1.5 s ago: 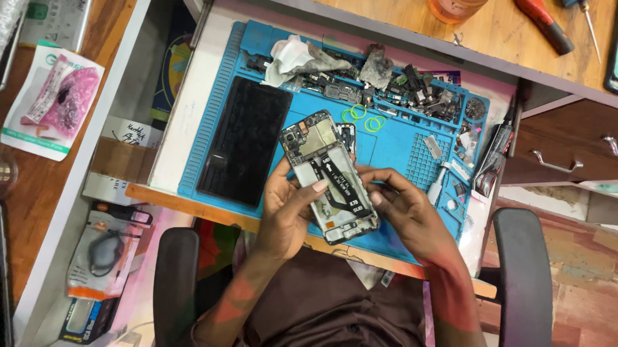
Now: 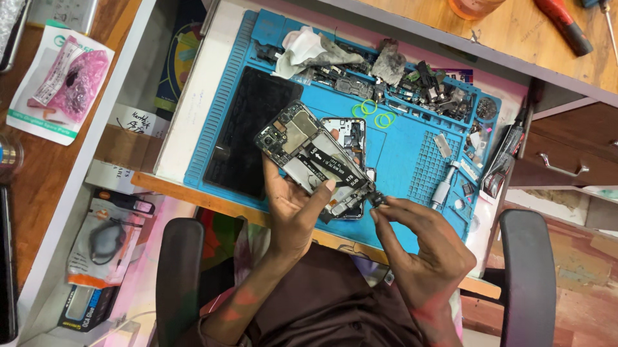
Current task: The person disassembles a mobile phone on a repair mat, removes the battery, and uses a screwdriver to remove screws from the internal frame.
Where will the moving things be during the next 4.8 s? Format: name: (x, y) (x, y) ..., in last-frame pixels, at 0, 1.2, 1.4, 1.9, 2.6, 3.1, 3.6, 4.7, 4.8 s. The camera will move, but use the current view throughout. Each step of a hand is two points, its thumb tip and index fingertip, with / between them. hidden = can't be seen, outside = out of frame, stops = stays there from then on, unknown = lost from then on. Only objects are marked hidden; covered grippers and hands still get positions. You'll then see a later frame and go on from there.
opened phone body with exposed circuit board: (315, 162) (323, 169) (325, 167) (326, 167) (324, 171) (327, 176) (322, 174) (316, 168) (316, 167)
left hand: (331, 185)/(291, 129) (340, 180)/(309, 128) (341, 174)/(316, 127) (340, 174)/(316, 131) (338, 179)/(307, 126) (341, 180)/(305, 121) (335, 176)/(306, 128) stops
right hand: (378, 215)/(388, 206) (375, 209)/(371, 181) (378, 205)/(369, 189) (381, 204)/(367, 195) (377, 214)/(363, 202) (377, 219)/(363, 200) (391, 196)/(368, 196) (386, 205)/(376, 204) (379, 211)/(376, 185)

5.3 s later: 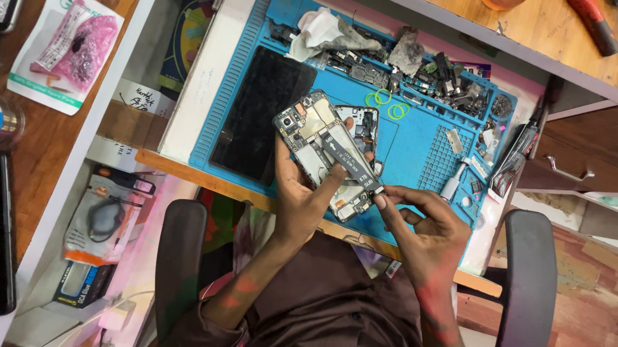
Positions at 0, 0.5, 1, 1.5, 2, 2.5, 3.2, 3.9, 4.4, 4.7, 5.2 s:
opened phone body with exposed circuit board: (326, 156) (327, 154) (343, 140) (343, 138) (338, 132) (314, 122) (282, 137) (296, 147) (311, 147) (316, 152) (308, 147)
black phone battery: hidden hidden hidden hidden hidden (333, 197) (333, 197) (341, 178) (312, 164) (320, 168) (313, 159)
left hand: (347, 166)/(310, 113) (346, 165)/(306, 109) (370, 196)/(337, 117) (360, 197)/(328, 111) (357, 190)/(321, 108) (333, 174)/(290, 90) (291, 132)/(293, 108) (304, 144)/(298, 112) (296, 162)/(303, 115) (305, 166)/(317, 112) (323, 161)/(310, 102)
right hand: (383, 201)/(391, 184) (376, 203)/(376, 182) (387, 189)/(386, 173) (385, 187)/(381, 172) (379, 187)/(380, 172) (371, 176)/(364, 163) (345, 179)/(350, 173) (359, 185)/(356, 162) (321, 170)/(338, 130) (362, 190)/(337, 140) (370, 190)/(355, 172)

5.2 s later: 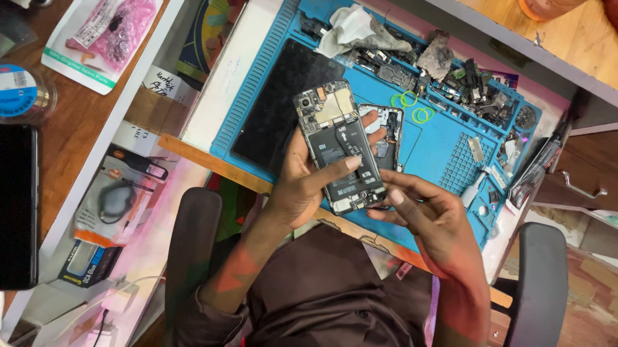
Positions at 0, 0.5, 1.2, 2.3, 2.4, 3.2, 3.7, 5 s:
opened phone body with exposed circuit board: (340, 147) (339, 146) (331, 143) (348, 152) (362, 155) (438, 177) (420, 183) (420, 183)
black phone battery: (343, 159) (344, 159) (338, 157) (355, 166) (368, 169) (434, 185) (416, 191) (416, 191)
silver phone midframe: (377, 153) (377, 153) (377, 153) (377, 153) (377, 153) (377, 153) (365, 151) (355, 149)
left hand: (356, 162)/(344, 102) (359, 165)/(345, 101) (360, 168)/(327, 96) (372, 178)/(361, 122) (371, 171)/(368, 150) (361, 165)/(372, 137) (370, 196)/(379, 149) (391, 225)/(397, 208)
right hand: (395, 193)/(379, 174) (383, 188)/(377, 173) (381, 190)/(378, 170) (395, 197)/(391, 179) (404, 200)/(402, 183) (446, 202)/(457, 184) (452, 192)/(465, 177) (426, 226)/(427, 213)

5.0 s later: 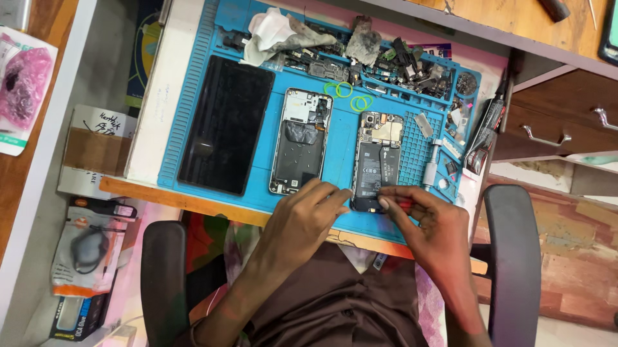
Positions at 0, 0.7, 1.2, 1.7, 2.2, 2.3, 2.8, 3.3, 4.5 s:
left hand: (346, 211)/(349, 193) (367, 212)/(364, 203) (364, 203)/(367, 199) (346, 215)/(375, 165) (362, 214)/(375, 192) (358, 217)/(372, 195) (358, 217)/(365, 202) (354, 218)/(366, 200) (362, 213)/(369, 194)
right hand: (385, 204)/(385, 191) (393, 204)/(399, 185) (386, 204)/(400, 186) (408, 179)/(409, 165) (412, 165)/(398, 134) (413, 170)/(397, 135) (410, 160)/(388, 139) (403, 158)/(400, 140) (419, 172)/(398, 135)

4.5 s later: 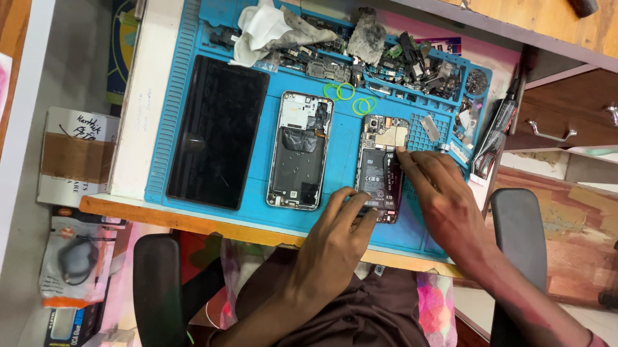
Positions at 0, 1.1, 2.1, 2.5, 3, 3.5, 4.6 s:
silver phone midframe: (300, 151) (300, 151) (300, 151) (300, 155) (317, 151) (383, 174) (382, 171)
left hand: (363, 229)/(370, 209) (357, 220)/(365, 210) (333, 209)/(351, 189) (323, 192)/(300, 160) (324, 212)/(299, 153) (364, 206)/(368, 164) (357, 227)/(364, 173)
right hand: (424, 185)/(402, 147) (397, 207)/(412, 146) (424, 189)/(433, 148) (432, 177)/(448, 141) (428, 191)/(439, 154) (415, 192)/(411, 161) (401, 144)/(410, 117)

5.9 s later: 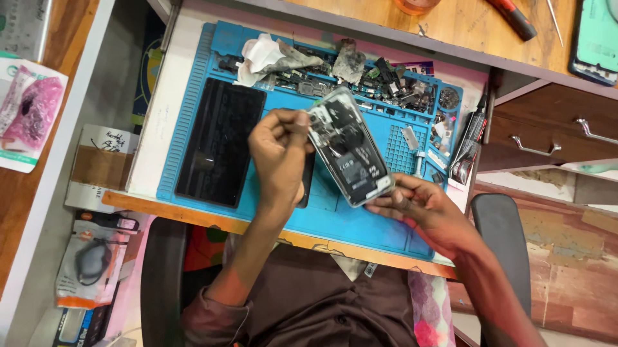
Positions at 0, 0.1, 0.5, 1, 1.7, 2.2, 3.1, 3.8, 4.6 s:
opened phone body with exposed circuit board: (350, 147) (348, 146) (351, 160) (364, 163) (378, 216) (384, 220) (378, 197) (392, 185) (367, 169)
black phone battery: (355, 161) (356, 158) (365, 169) (375, 171) (381, 233) (386, 238) (369, 211) (366, 195) (363, 182)
silver phone midframe: (350, 147) (348, 146) (351, 160) (364, 163) (378, 215) (384, 219) (378, 197) (391, 185) (367, 169)
left hand: (305, 114)/(304, 120) (297, 122)/(299, 127) (298, 153)/(298, 160) (307, 163)/(301, 171) (358, 176)/(356, 175) (367, 180)/(361, 181) (354, 202)/(355, 184) (351, 181)/(366, 167) (339, 179)/(343, 164)
right hand: (395, 196)/(378, 188) (398, 189)/(396, 192) (402, 176)/(398, 179) (388, 198)/(400, 150) (370, 206)/(372, 149) (372, 205)/(378, 172) (423, 197)/(414, 206) (429, 184)/(400, 155) (387, 177)/(387, 189)

